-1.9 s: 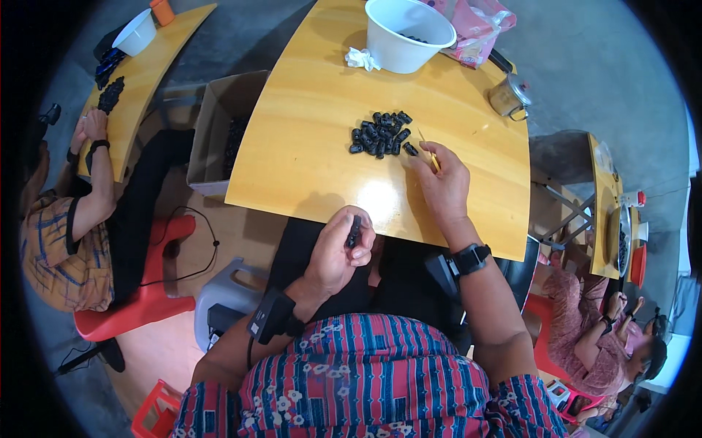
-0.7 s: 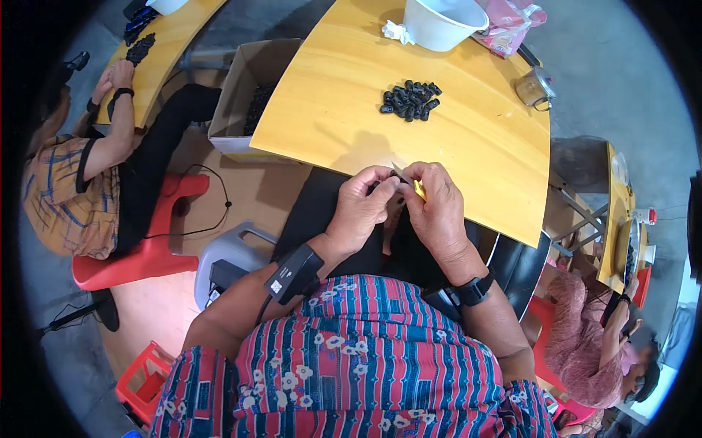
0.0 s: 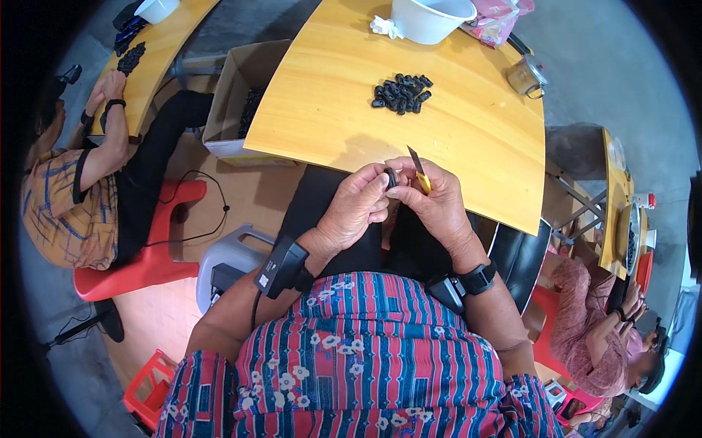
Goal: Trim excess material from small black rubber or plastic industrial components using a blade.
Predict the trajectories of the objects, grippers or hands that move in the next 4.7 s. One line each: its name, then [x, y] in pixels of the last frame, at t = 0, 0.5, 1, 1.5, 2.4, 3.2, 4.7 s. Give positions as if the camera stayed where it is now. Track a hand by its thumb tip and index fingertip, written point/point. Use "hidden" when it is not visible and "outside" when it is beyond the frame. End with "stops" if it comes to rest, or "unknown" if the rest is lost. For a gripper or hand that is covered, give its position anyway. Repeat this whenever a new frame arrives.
yellow-handled knife: [420, 175] [417, 181] [390, 186] [389, 184] [384, 183] [395, 181] [398, 174]
left hand: [384, 172]/[400, 170] [376, 167]/[390, 173] [374, 173]/[381, 179] [375, 168]/[380, 179] [371, 173]/[384, 178] [369, 165]/[382, 176] [367, 172]/[383, 177]
right hand: [391, 191]/[392, 164] [395, 185]/[400, 166] [383, 192]/[398, 191] [385, 190]/[397, 189] [383, 190]/[391, 188] [396, 187]/[399, 189] [398, 182]/[400, 187]

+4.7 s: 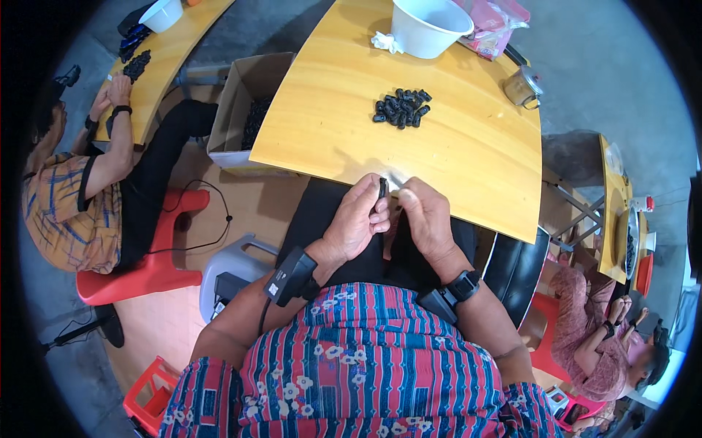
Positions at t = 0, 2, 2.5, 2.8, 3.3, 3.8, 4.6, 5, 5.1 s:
yellow-handled knife: [399, 186] [393, 200] [393, 197] [392, 196] [409, 200] [389, 200] [424, 120] [430, 132] [429, 143]
small black component: hidden hidden hidden hidden hidden hidden [412, 123] [425, 135] [427, 146]
left hand: [370, 184]/[385, 189] [378, 187]/[385, 192] [378, 186]/[385, 191] [378, 186]/[385, 191] [378, 181]/[385, 192] [371, 188]/[382, 192] [381, 188]/[384, 206] stops
right hand: [399, 194]/[401, 199] [390, 203]/[401, 202] [390, 202]/[400, 201] [389, 201]/[400, 202] [390, 200]/[397, 179] [379, 213]/[382, 188] [411, 131]/[416, 118] [421, 140]/[425, 134] [423, 148]/[426, 143]

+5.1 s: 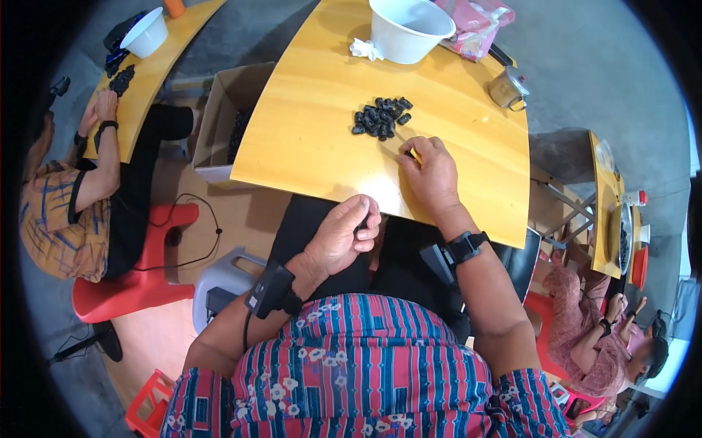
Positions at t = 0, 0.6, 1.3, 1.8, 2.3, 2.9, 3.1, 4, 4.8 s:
yellow-handled knife: [411, 151] [415, 193] [407, 209] [399, 216] [398, 210] [402, 202] [401, 206] [375, 215] [375, 211]
small black component: [409, 154] [387, 196] [380, 203] [376, 204] [378, 207] [379, 207] [378, 208] [368, 204] [369, 201]
left hand: [366, 199]/[369, 215] [376, 202]/[381, 202] [371, 200]/[374, 203] [367, 199]/[370, 204] [371, 202]/[372, 209] [368, 203]/[389, 209] [368, 201]/[387, 205] [360, 197]/[366, 205] [360, 201]/[366, 207]
right hand: [405, 157]/[408, 151] [389, 206]/[395, 185] [381, 216]/[384, 199] [383, 218]/[386, 205] [378, 219]/[383, 193] [377, 220]/[380, 199] [375, 221]/[378, 199] [371, 222]/[383, 218] [370, 218]/[382, 214]

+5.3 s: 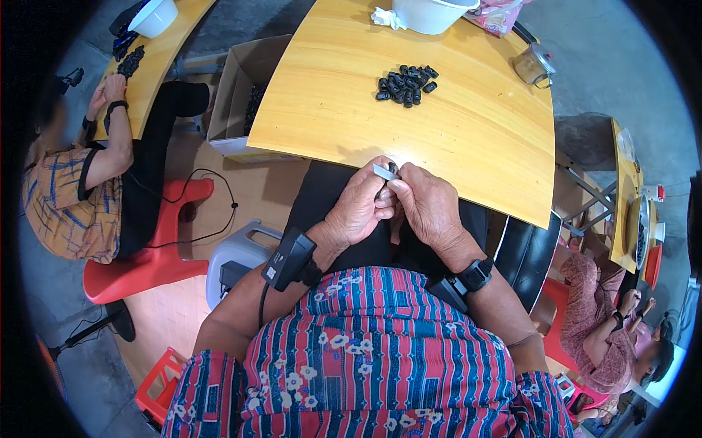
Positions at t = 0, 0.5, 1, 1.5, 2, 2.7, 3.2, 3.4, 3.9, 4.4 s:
yellow-handled knife: [395, 177] [417, 166] [404, 195] [403, 181] [400, 183] [398, 180] stops
right hand: [392, 183]/[404, 182] [415, 176]/[415, 187] [398, 199]/[393, 168] [400, 188]/[409, 182] [392, 191]/[408, 185] [392, 187]/[408, 183] stops

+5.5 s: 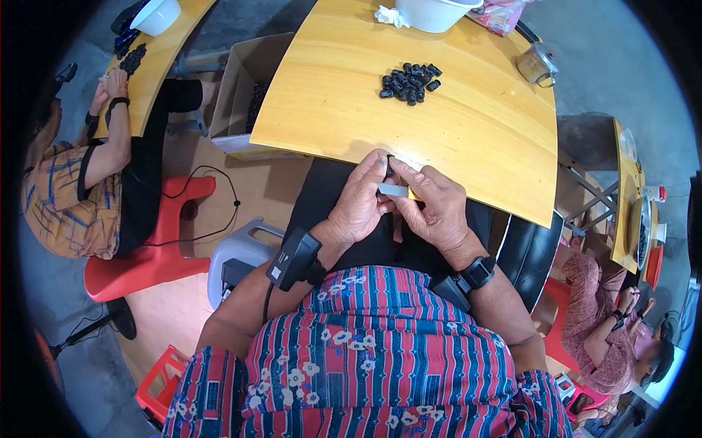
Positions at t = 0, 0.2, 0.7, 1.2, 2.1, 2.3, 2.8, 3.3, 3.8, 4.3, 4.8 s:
yellow-handled knife: [405, 192] [403, 195] [426, 175] [430, 174] [427, 176] [430, 177] [419, 176] [406, 180] [398, 181] stops
small black component: [389, 166] [387, 166] [398, 175] [403, 177] [401, 170] [398, 171] [402, 177] [391, 171] stops
left hand: [377, 158]/[394, 158] [375, 158]/[391, 159] [390, 164]/[406, 174] [389, 160]/[405, 177] [388, 165]/[402, 167] [387, 161]/[402, 168] [391, 166]/[411, 170] [382, 160]/[392, 168] [388, 166]/[393, 170] stops
right hand: [396, 199]/[397, 163] [396, 201]/[396, 165] [408, 184]/[401, 160] [409, 182]/[413, 170] [402, 184]/[413, 177] [401, 184]/[412, 169] [395, 191]/[401, 161] [406, 185]/[412, 184] [392, 189]/[407, 183] stops

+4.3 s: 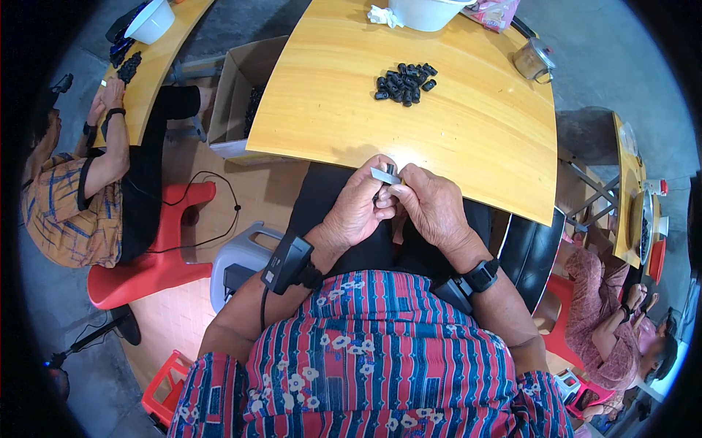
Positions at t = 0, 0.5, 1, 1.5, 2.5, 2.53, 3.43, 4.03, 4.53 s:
yellow-handled knife: [396, 181] [395, 181] [395, 178] [406, 157] [437, 143] [440, 135] [404, 115] [422, 130] [434, 138]
small black component: [391, 171] [390, 171] [391, 170] [391, 174] [385, 174] [387, 172] [385, 187] hidden hidden
small black component: hidden hidden hidden hidden hidden hidden [393, 114] [411, 130] [411, 143]
left hand: [383, 164]/[389, 173] [385, 166]/[391, 173] [384, 163]/[388, 173] [384, 161]/[391, 171] [371, 162]/[389, 168] [370, 164]/[389, 168] [384, 162]/[394, 173] [346, 140]/[351, 139] [383, 153]/[390, 143]
right hand: [392, 188]/[406, 185] [393, 186]/[404, 183] [392, 185]/[404, 182] [402, 173]/[407, 175] [418, 147]/[417, 130] [423, 135]/[424, 121] [400, 121]/[400, 112] [414, 136]/[417, 127] [414, 150]/[413, 144]

